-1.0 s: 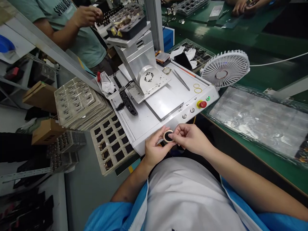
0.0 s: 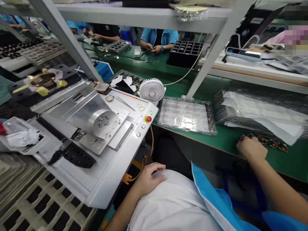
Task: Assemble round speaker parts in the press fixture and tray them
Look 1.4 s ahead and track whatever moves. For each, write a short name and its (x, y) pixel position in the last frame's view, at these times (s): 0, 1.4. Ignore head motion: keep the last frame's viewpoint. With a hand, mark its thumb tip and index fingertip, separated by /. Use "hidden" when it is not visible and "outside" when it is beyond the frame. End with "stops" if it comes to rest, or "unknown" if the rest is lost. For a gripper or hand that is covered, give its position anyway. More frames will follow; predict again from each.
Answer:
left hand: (165, 177)/(166, 168) (156, 169)/(154, 166)
right hand: (237, 137)/(234, 140) (209, 121)/(208, 123)

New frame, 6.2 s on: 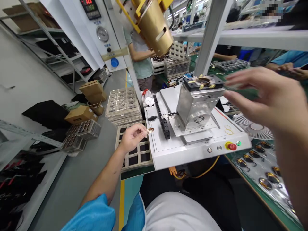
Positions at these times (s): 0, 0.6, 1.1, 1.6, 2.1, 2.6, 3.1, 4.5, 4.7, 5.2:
rose-gold round case: (203, 81) (203, 73) (259, 117) (230, 155) (231, 157) (209, 179) (204, 178) (197, 176) (197, 179) (203, 185)
rose-gold round case: (150, 130) (182, 107) (204, 77) (209, 77) (204, 74) stops
black round disc with flex cable: hidden hidden hidden hidden hidden (261, 161) (248, 159) (212, 162) (212, 161) (209, 156)
left hand: (147, 132)/(145, 135) (183, 118)/(175, 117) (214, 79)/(204, 86) (213, 111)/(211, 80) (207, 160)/(206, 150) (207, 187)/(204, 169) (205, 185)/(203, 172) (198, 181)/(200, 162) (196, 187)/(198, 160) (208, 202)/(209, 166)
right hand: (224, 96)/(222, 89) (201, 76)/(202, 71) (258, 125)/(258, 116) (230, 157)/(233, 144) (229, 158)/(233, 143) (206, 194)/(213, 166) (241, 160)/(243, 160) (212, 145)/(217, 150) (208, 129)/(216, 131) (204, 160)/(200, 155)

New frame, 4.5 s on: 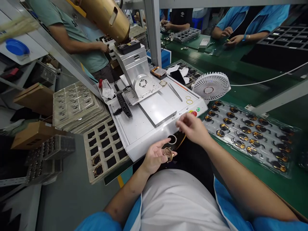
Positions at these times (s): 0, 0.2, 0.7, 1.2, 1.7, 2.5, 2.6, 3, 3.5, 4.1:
rose-gold round case: (167, 154) (167, 158) (175, 160) (174, 161) (163, 151) (166, 156) (166, 156) (166, 154) (161, 148) (163, 146)
black round disc with flex cable: (172, 139) (170, 139) (170, 134) (174, 138) (173, 147) (170, 151) (170, 151) (169, 150) (163, 146) (161, 146)
left hand: (167, 159)/(170, 139) (166, 166)/(167, 139) (182, 170)/(176, 141) (178, 171)/(178, 149) (165, 160)/(161, 144) (168, 165)/(162, 147) (168, 165)/(163, 147) (168, 162)/(161, 146) (162, 155)/(157, 142) (169, 154)/(158, 135)
right hand: (175, 122)/(179, 124) (171, 107)/(177, 107) (169, 138)/(168, 134) (170, 143)/(171, 139) (170, 148)/(174, 149) (166, 155)/(170, 145) (165, 155)/(170, 145) (162, 155)/(169, 149) (158, 148)/(166, 147) (164, 134)/(174, 136)

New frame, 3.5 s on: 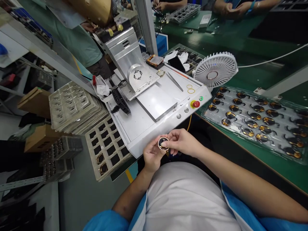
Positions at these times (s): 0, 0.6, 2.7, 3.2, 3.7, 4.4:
rose-gold round case: (107, 26) (107, 26) (107, 26) (130, 39) (176, 29) (198, 115)
rose-gold round case: (100, 159) (100, 159) (99, 152) (98, 87) (134, 37) (105, 22)
left hand: (164, 151)/(158, 137) (171, 149)/(158, 130) (98, 156)/(101, 157) (92, 102)/(96, 102) (139, 44)/(139, 46) (133, 81)/(121, 56)
right hand: (159, 144)/(168, 141) (165, 129)/(176, 130) unknown

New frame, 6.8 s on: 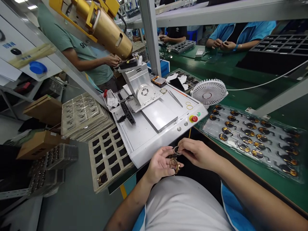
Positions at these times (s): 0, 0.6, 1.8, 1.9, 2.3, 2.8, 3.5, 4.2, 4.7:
rose-gold round case: (174, 165) (165, 163) (165, 158) (164, 156) (165, 160) (168, 160) (168, 159) (167, 156) (166, 152)
black round disc with flex cable: (177, 151) (163, 141) (176, 150) (173, 153) (167, 157) (169, 159) (168, 159) (168, 155) (166, 152)
left hand: (174, 173)/(173, 149) (168, 172)/(162, 144) (171, 167)/(165, 149) (165, 163)/(162, 148) (169, 170)/(162, 153) (170, 170)/(163, 153) (172, 169)/(164, 153) (171, 165)/(163, 144) (172, 159)/(162, 141)
right hand: (181, 150)/(180, 156) (174, 116)/(180, 115) (171, 150)/(176, 152) (168, 154)/(173, 155) (164, 160)/(172, 154) (166, 160)/(171, 152) (163, 160)/(174, 160) (172, 113)/(181, 117) (165, 153)/(172, 154)

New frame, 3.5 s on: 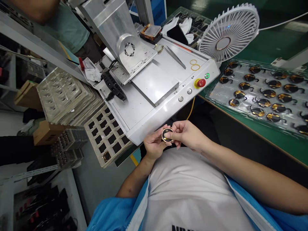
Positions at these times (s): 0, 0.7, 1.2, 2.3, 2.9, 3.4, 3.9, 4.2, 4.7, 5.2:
rose-gold round case: (167, 135) (166, 132) (164, 127) hidden hidden hidden hidden hidden hidden hidden
rose-gold round case: hidden hidden hidden hidden hidden hidden outside hidden (226, 62) (202, 95)
rose-gold round case: (107, 157) (107, 157) (107, 157) (107, 157) (106, 158) (110, 122) (70, 18) outside outside outside
black round disc with flex cable: (167, 135) (166, 131) (164, 127) hidden hidden hidden hidden hidden hidden hidden
left hand: (172, 144)/(162, 130) (170, 140)/(160, 119) (172, 134)/(158, 116) (166, 150)/(160, 147) (112, 158)/(111, 163) (105, 133)/(109, 135) (81, 34)/(65, 10) outside outside/(117, 6) (125, 27)/outside
right hand: (161, 137)/(173, 136) (170, 78)/(182, 83) (162, 129)/(171, 129) unknown

